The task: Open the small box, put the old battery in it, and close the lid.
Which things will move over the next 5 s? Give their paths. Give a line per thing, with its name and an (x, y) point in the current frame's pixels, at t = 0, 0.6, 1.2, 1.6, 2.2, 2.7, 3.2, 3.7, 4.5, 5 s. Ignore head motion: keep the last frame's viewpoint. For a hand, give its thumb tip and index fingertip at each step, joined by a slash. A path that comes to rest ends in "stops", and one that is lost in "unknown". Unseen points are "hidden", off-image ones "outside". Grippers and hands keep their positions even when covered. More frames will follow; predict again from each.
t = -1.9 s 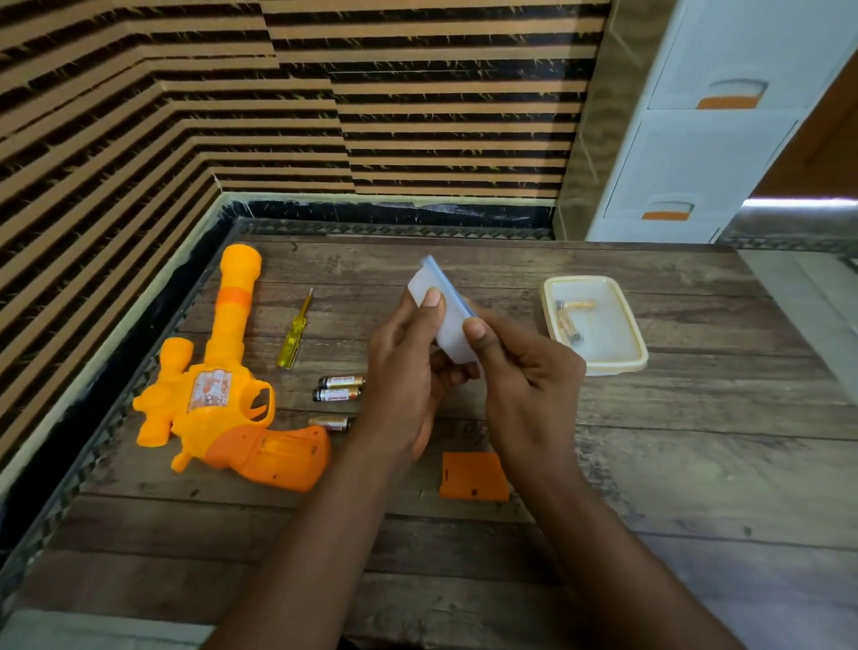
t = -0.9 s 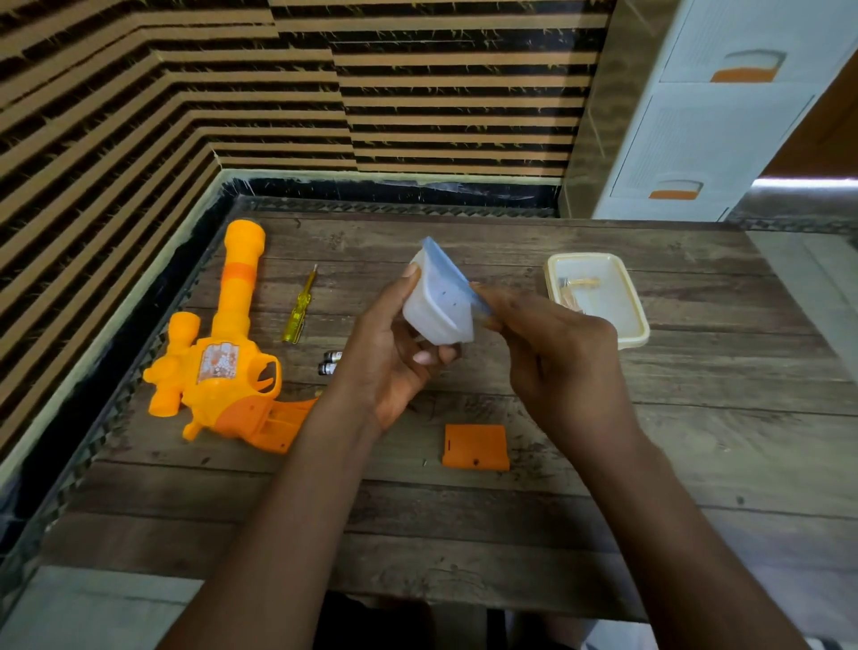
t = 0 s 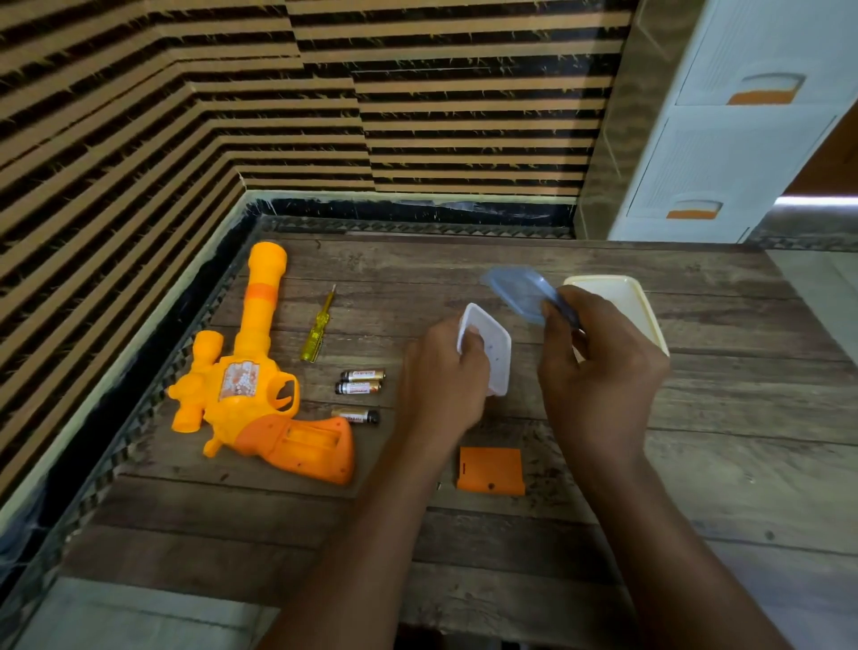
small white plastic box: (488, 350) (470, 350) (470, 350) (470, 350) (470, 350) (470, 350) (480, 339) (518, 366) stops
small blue lid: (528, 295) (516, 298) (443, 314) (436, 319) (404, 304) (416, 302) stops
bunch of old AA batteries: (359, 393) (359, 393) (361, 382) (367, 382) hidden hidden hidden (539, 344) (536, 377) (528, 380)
left hand: (469, 323)/(474, 329) (440, 327)/(427, 351) (392, 382)/(380, 348) (374, 387)/(381, 356) (412, 388)/(410, 344) (411, 389)/(417, 329) (434, 330)/(446, 296) (483, 345)/(513, 315) (512, 342)/(524, 323) (495, 366)/(531, 325)
right hand: (561, 309)/(561, 293) (552, 311)/(542, 301) (482, 324)/(471, 310) (477, 330)/(461, 314) (423, 320)/(417, 296) (451, 321)/(451, 305) (498, 349)/(517, 329) (539, 369)/(535, 350) (534, 356)/(529, 347) (534, 362)/(528, 346)

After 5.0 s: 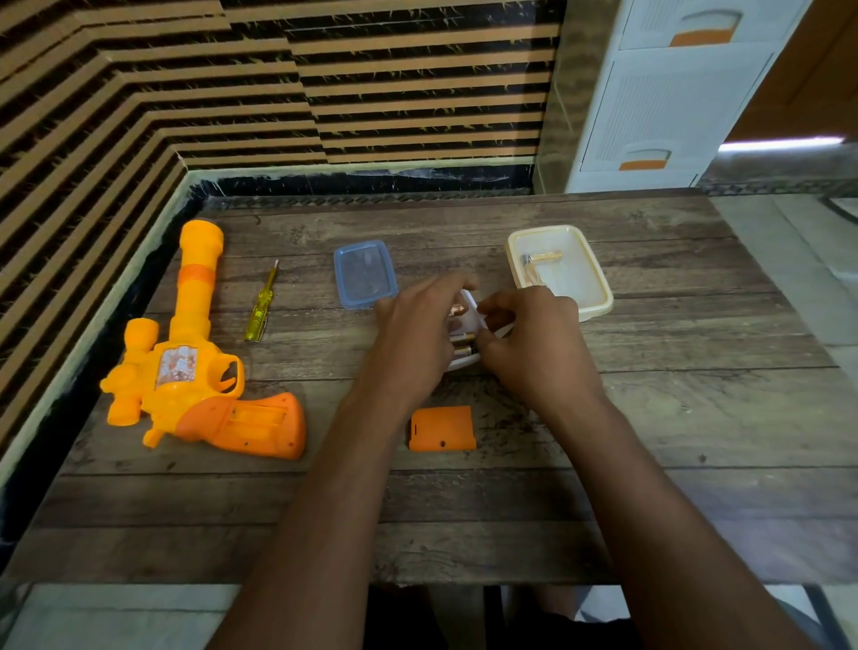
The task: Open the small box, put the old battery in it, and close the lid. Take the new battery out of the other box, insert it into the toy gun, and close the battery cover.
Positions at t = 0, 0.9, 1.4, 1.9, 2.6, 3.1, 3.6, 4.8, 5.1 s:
small white plastic box: (464, 330) (433, 323) (426, 309) (424, 310) (411, 299) (403, 298) (414, 263) (453, 240) (453, 240)
small blue lid: (365, 273) (366, 297) (401, 292) (429, 302) (422, 292) (414, 294) (419, 256) (452, 236) (452, 236)
bunch of old AA batteries: (460, 335) (425, 323) (425, 323) (425, 323) (423, 317) (421, 331) (428, 281) (457, 266) (457, 266)
large white plastic box: (559, 275) (559, 275) (559, 275) (559, 275) (559, 275) (559, 275) (559, 275) (543, 264) (472, 267)
translucent yellow lid: (559, 269) (559, 269) (559, 269) (559, 269) (559, 269) (559, 269) (559, 269) (557, 251) (483, 246)
left hand: (444, 328)/(476, 283) (396, 327)/(358, 322) (426, 312)/(371, 293) (403, 288)/(396, 282) (383, 247)/(412, 291) (380, 245)/(403, 299) (414, 283)/(397, 256) (427, 265)/(434, 254) (442, 259)/(473, 256)
right hand: (481, 321)/(475, 305) (475, 324)/(473, 309) (469, 308)/(463, 319) (457, 292)/(460, 309) (471, 251)/(450, 303) (456, 234)/(442, 296) (450, 273)/(461, 259) (532, 283)/(557, 255) (498, 284)/(500, 249)

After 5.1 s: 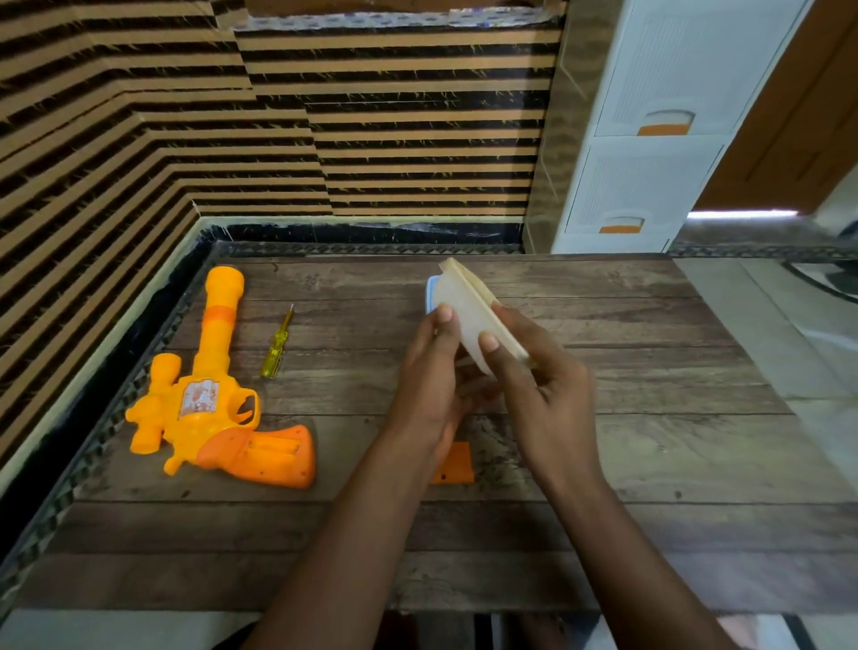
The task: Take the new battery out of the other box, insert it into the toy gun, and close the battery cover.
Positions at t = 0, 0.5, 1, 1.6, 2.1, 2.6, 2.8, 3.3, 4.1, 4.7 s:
large white plastic box: (472, 316) (425, 329) (435, 335) (424, 346) (420, 344) (414, 343) (417, 338) (445, 353) (564, 325) (564, 397)
translucent yellow lid: (481, 299) (436, 306) (449, 316) (445, 334) (440, 312) (535, 297) (540, 319) (514, 308) stops
new AA battery: hidden hidden hidden hidden (437, 341) (443, 349) (445, 345) (472, 357) (562, 349) (619, 344)
new AA battery: hidden hidden hidden hidden (424, 345) (424, 348) (426, 344) (453, 356) (558, 360) (626, 363)
new AA battery: hidden hidden hidden hidden (440, 353) (420, 373) (423, 370) (452, 380) hidden hidden
left hand: (447, 309)/(473, 306) (408, 289)/(437, 302) (408, 292)/(452, 308) (409, 292)/(449, 313) (407, 296)/(452, 317) (391, 314)/(438, 326) (392, 311)/(441, 317) (428, 313)/(475, 332) (557, 267)/(561, 285) (550, 359)/(542, 367)
right hand: (496, 331)/(496, 302) (462, 336)/(459, 310) (450, 360)/(462, 323) (526, 346)/(498, 336) (494, 349)/(483, 329) (585, 317)/(575, 309) (578, 330)/(577, 317) (543, 354)/(532, 331) (578, 339)/(550, 319) (611, 334)/(592, 319)

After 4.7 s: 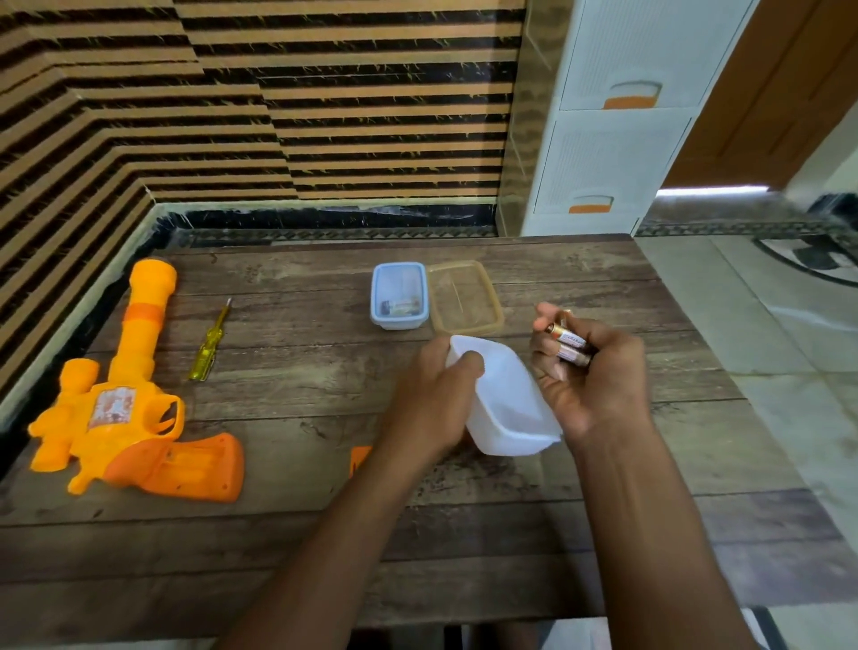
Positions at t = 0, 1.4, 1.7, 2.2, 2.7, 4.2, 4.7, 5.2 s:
new AA battery: (566, 335) (256, 412) (252, 422) (249, 387) (286, 376) (298, 390) (319, 378) (323, 388)
new AA battery: (572, 355) (284, 438) (280, 442) (272, 422) (315, 402) (386, 371) (382, 372) hidden
new AA battery: hidden (298, 446) (294, 450) (290, 433) hidden hidden (390, 388) hidden
orange and yellow toy gun: (122, 413) (122, 413) (105, 408) (122, 367) (222, 333) (254, 343) (248, 343) (268, 337)
left hand: (489, 354)/(485, 362) (167, 412)/(31, 413) (150, 400)/(22, 432) (153, 355)/(93, 384) (250, 334)/(235, 337) (273, 335)/(286, 331) (251, 328)/(280, 326) (288, 329)/(299, 326)
right hand: (557, 325)/(537, 309) (261, 408)/(251, 409) (257, 415)/(255, 429) (257, 383)/(251, 390) (300, 354)/(289, 369) (296, 369)/(332, 337) (353, 343)/(346, 352) (328, 375)/(377, 394)

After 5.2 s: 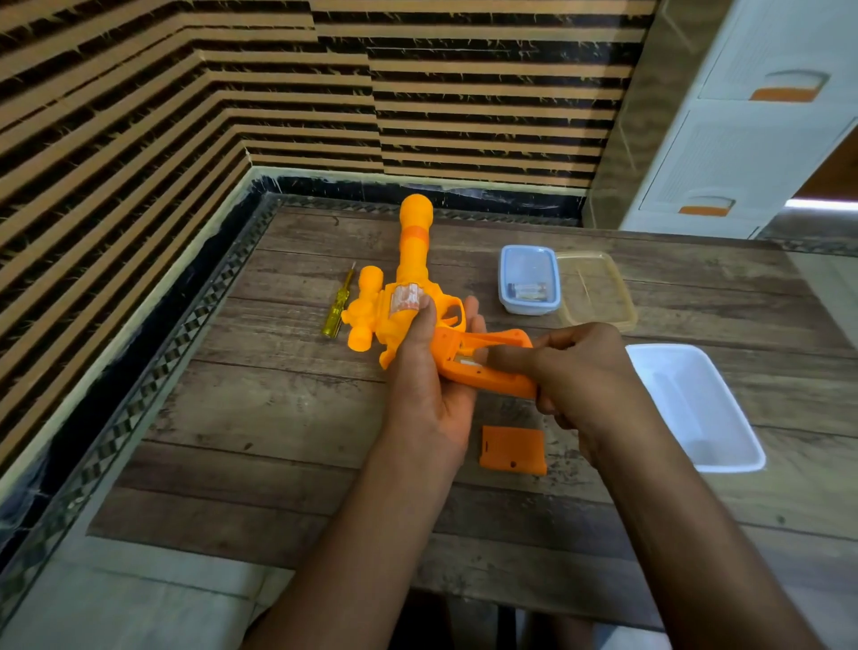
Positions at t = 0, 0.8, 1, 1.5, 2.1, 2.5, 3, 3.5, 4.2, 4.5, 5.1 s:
new AA battery: (469, 359) (465, 356) (464, 356) (455, 361) (452, 359) (451, 357) (447, 355) (445, 356) hidden hidden hidden
new AA battery: hidden hidden hidden hidden (550, 340) (524, 337) (497, 343) (476, 361) (468, 369) (482, 365) (474, 368)
new AA battery: hidden hidden hidden hidden (569, 369) (552, 367) (556, 367) (561, 367) hidden hidden (542, 336)
right hand: (482, 347)/(519, 373) (536, 288)/(522, 311) (503, 333)/(506, 372) (484, 360)/(476, 380) (551, 327)/(510, 332) (536, 299)/(547, 310) (493, 333)/(506, 331) (483, 358)/(494, 360) (483, 377)/(508, 380) (500, 326)/(522, 361) (523, 344)/(516, 310)

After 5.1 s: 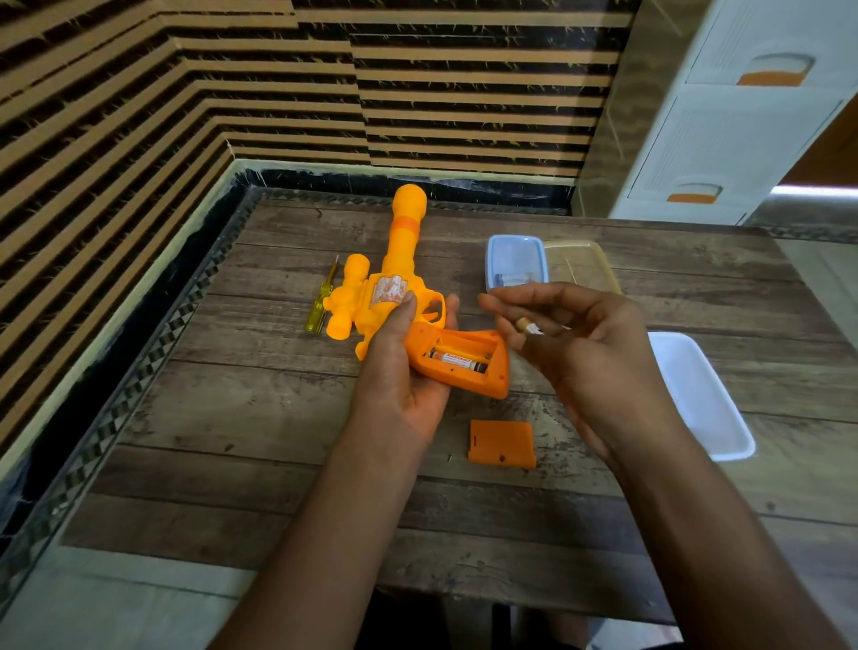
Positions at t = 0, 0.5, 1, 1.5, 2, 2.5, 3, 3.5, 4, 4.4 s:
new AA battery: (530, 327) (566, 333) (542, 314) (478, 332) (472, 348) (457, 345) (452, 351) (481, 363) (466, 358) (461, 356)
left hand: (425, 293)/(424, 287) (430, 291)/(426, 286) (429, 293)/(426, 287) (435, 298)/(450, 299) (426, 298)/(447, 307) (419, 292)/(455, 299) (425, 292)/(449, 297) (427, 293)/(446, 297) (427, 299)/(426, 298) (413, 302)/(410, 293)
right hand: (510, 336)/(502, 301) (559, 313)/(544, 300) (532, 313)/(528, 288) (480, 331)/(476, 307) (473, 351)/(465, 328) (454, 341)/(456, 346) (451, 349)/(462, 355) (471, 362)/(497, 331) (524, 338)/(512, 343) (495, 487)/(494, 414)

